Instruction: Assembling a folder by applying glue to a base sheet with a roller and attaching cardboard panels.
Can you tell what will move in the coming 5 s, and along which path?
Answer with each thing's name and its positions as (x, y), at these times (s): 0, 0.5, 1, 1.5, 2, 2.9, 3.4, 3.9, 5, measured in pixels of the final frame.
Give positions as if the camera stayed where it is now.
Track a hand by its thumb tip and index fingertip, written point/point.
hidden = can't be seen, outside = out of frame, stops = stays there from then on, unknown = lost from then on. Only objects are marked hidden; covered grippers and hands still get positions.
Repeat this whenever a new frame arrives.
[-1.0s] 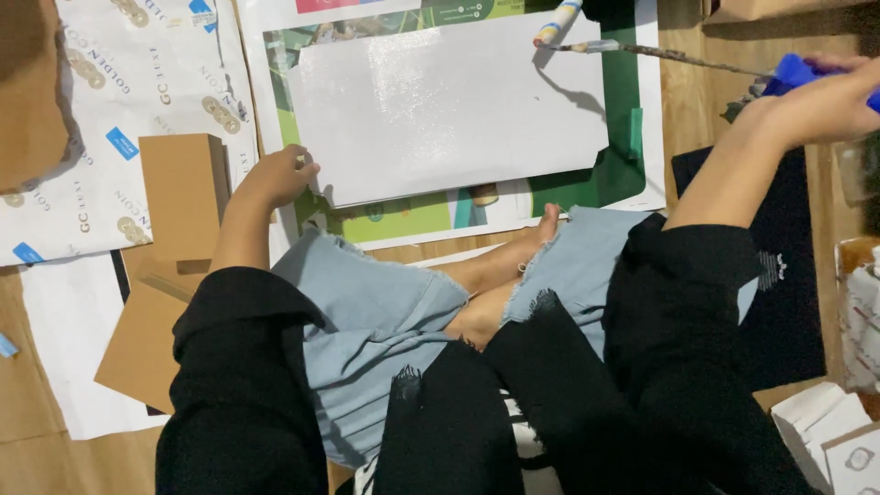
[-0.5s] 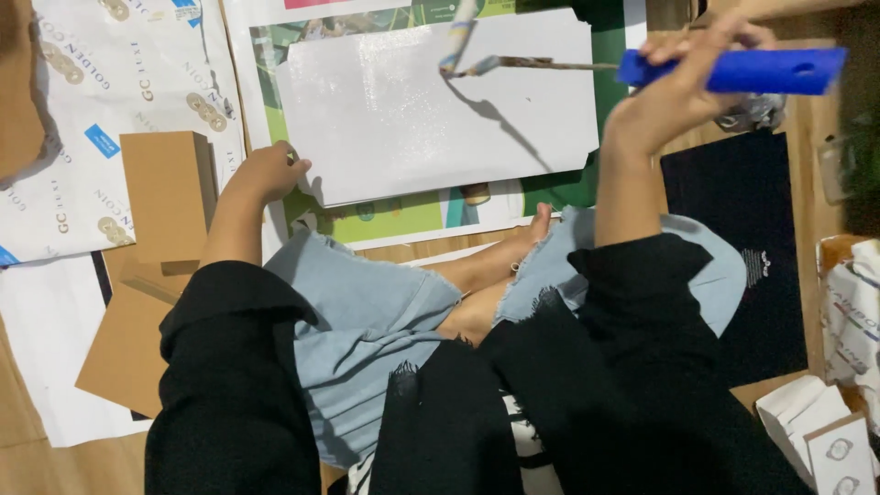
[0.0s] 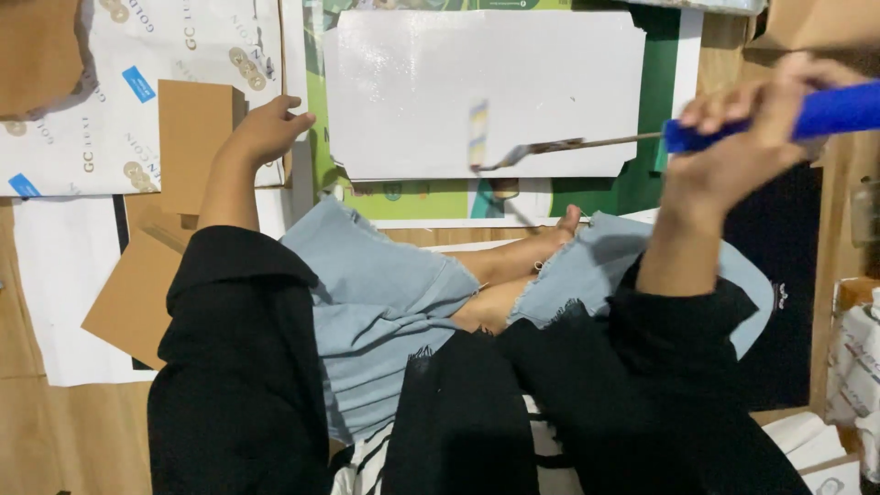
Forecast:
glue roller with blue handle: (633, 139) (528, 112) (609, 142) (521, 162) (509, 178) (726, 194) (759, 174) (638, 79) (801, 70)
left hand: (310, 114)/(296, 101) (287, 112)/(277, 102) (296, 107)/(281, 95) (331, 101)/(300, 102) (298, 96)/(271, 101) (337, 104)/(308, 107) (328, 103)/(295, 93) (329, 119)/(326, 115) (227, 153)/(167, 136)
right hand: (784, 68)/(782, 80) (648, 22)/(652, 35) (764, 52)/(773, 74) (621, 91)/(639, 94) (590, 110)/(613, 113) (854, 155)/(853, 177) outside (771, 13)/(794, 14) outside/(855, 90)

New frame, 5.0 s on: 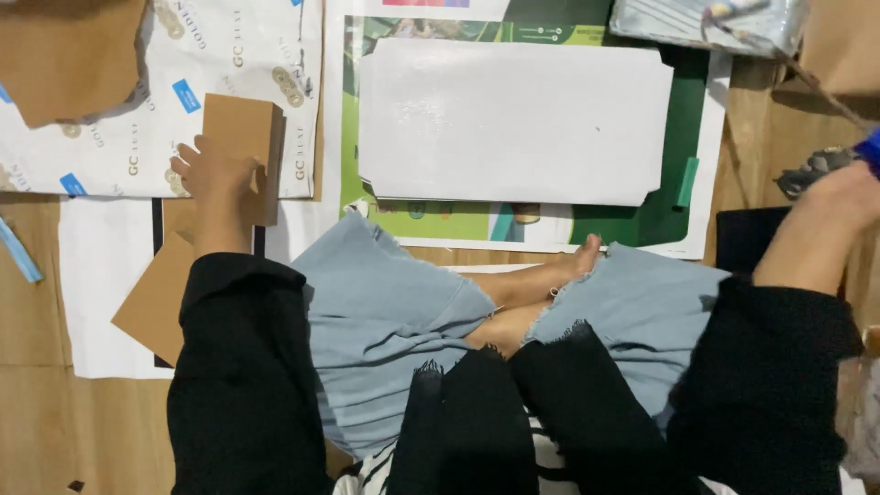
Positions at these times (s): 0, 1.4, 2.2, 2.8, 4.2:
glue roller with blue handle: (835, 104) (751, 79) stops
white base sheet with notched corners: (513, 121) (528, 118) (528, 72) (545, 95) outside
left hand: (258, 158)/(203, 140) (391, 114)/(383, 115) (469, 147)/(477, 138) (387, 117)/(389, 113) outside
right hand: outside (663, 136)/(676, 138) (662, 132)/(676, 131) (738, 92)/(693, 100) (526, 52)/(525, 26)

